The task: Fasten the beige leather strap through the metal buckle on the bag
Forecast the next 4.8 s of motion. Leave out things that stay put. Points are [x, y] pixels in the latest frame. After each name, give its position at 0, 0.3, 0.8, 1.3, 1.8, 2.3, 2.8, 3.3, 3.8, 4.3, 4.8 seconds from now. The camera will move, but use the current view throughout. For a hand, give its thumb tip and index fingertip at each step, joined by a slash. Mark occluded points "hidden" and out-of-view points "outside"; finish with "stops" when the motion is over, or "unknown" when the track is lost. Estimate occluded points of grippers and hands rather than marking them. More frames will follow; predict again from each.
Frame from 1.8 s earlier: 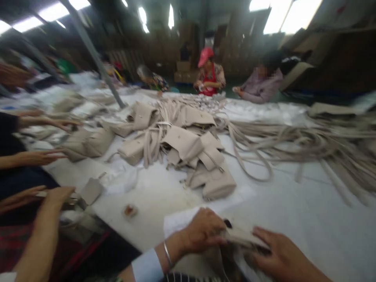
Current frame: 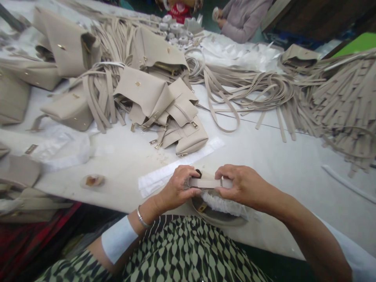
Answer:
beige leather bag with buckled strap: [216, 200] [212, 199] stops
left hand: [201, 191]/[199, 177] [192, 189]/[193, 178] [199, 188]/[197, 181] [199, 191]/[198, 183] [198, 188]/[198, 180] [198, 191]/[197, 180] [201, 192]/[199, 181] stops
right hand: [217, 188]/[216, 182] [221, 188]/[218, 184] [208, 181]/[205, 180] [213, 188]/[214, 189] [210, 186]/[206, 184] [205, 183]/[206, 186] [209, 179]/[211, 184] [206, 182]/[208, 186] [209, 184]/[201, 179] stops

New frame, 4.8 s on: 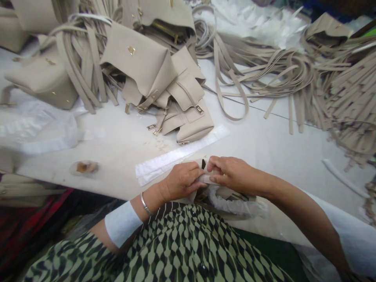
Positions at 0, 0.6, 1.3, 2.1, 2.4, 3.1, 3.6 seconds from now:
beige leather bag with buckled strap: [217, 195] [218, 195] [222, 197] [216, 193] [212, 190] [210, 193] [226, 201]
left hand: [207, 185]/[204, 176] [208, 188]/[204, 177] [192, 179]/[194, 169] [190, 182]/[191, 175] [183, 177]/[182, 167] [166, 168]/[167, 158] [222, 191]/[221, 180]
right hand: [215, 177]/[209, 172] [212, 176]/[204, 170] [228, 187]/[213, 174] [230, 179]/[224, 185] [230, 171]/[229, 179] [233, 185]/[235, 194] [227, 178]/[239, 187]

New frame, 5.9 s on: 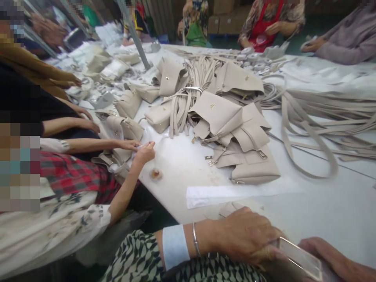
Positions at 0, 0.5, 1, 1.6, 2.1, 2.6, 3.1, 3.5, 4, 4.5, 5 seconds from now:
beige leather bag with buckled strap: [282, 255] [283, 271] outside outside [295, 281] [297, 280] [294, 278] outside outside outside [288, 279]
left hand: [295, 269]/[283, 245] [294, 274]/[282, 257] [288, 271]/[287, 251] [277, 252]/[278, 245] [281, 250]/[278, 255] [276, 238]/[266, 241] [285, 247]/[271, 247] [282, 247]/[267, 248] [273, 231]/[272, 233] [283, 261]/[269, 259] [258, 234]/[257, 239]

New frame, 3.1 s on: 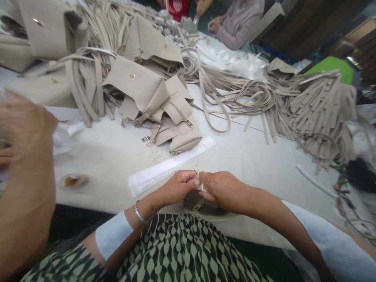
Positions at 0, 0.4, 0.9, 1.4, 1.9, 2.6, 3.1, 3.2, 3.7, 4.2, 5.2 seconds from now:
beige leather bag with buckled strap: [207, 199] [210, 199] [209, 199] [206, 202] [201, 203] [194, 198] [196, 198] [195, 197] [192, 191] [188, 194] [201, 198]
left hand: [200, 183]/[194, 188] [198, 184]/[192, 190] [193, 176]/[194, 178] [199, 193]/[192, 197] [186, 184]/[184, 188] [179, 184]/[173, 190] [190, 184]/[184, 189] [188, 184]/[184, 189] [177, 182]/[178, 178] [182, 198]/[179, 197] [182, 203]/[187, 202]
right hand: [205, 193]/[204, 187] [216, 192]/[222, 200] [199, 187]/[212, 199] [191, 181]/[202, 205] [192, 182]/[201, 199] [201, 197]/[197, 196] [203, 199]/[200, 198] [202, 198]/[198, 196] [195, 194]/[192, 194] [188, 200]/[192, 199] [185, 206]/[194, 207]

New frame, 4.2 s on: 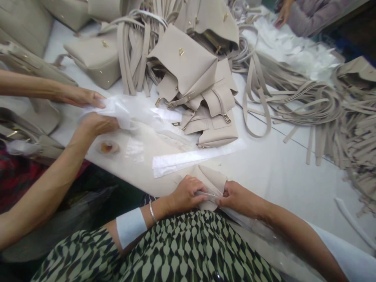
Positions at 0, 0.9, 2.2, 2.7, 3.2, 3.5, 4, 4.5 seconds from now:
beige leather bag with buckled strap: [216, 196] [229, 205] hidden hidden [238, 211] [237, 207] stops
left hand: [208, 197]/[204, 195] [209, 203]/[214, 204] unknown
right hand: [216, 203]/[220, 203] [212, 208]/[219, 211] unknown

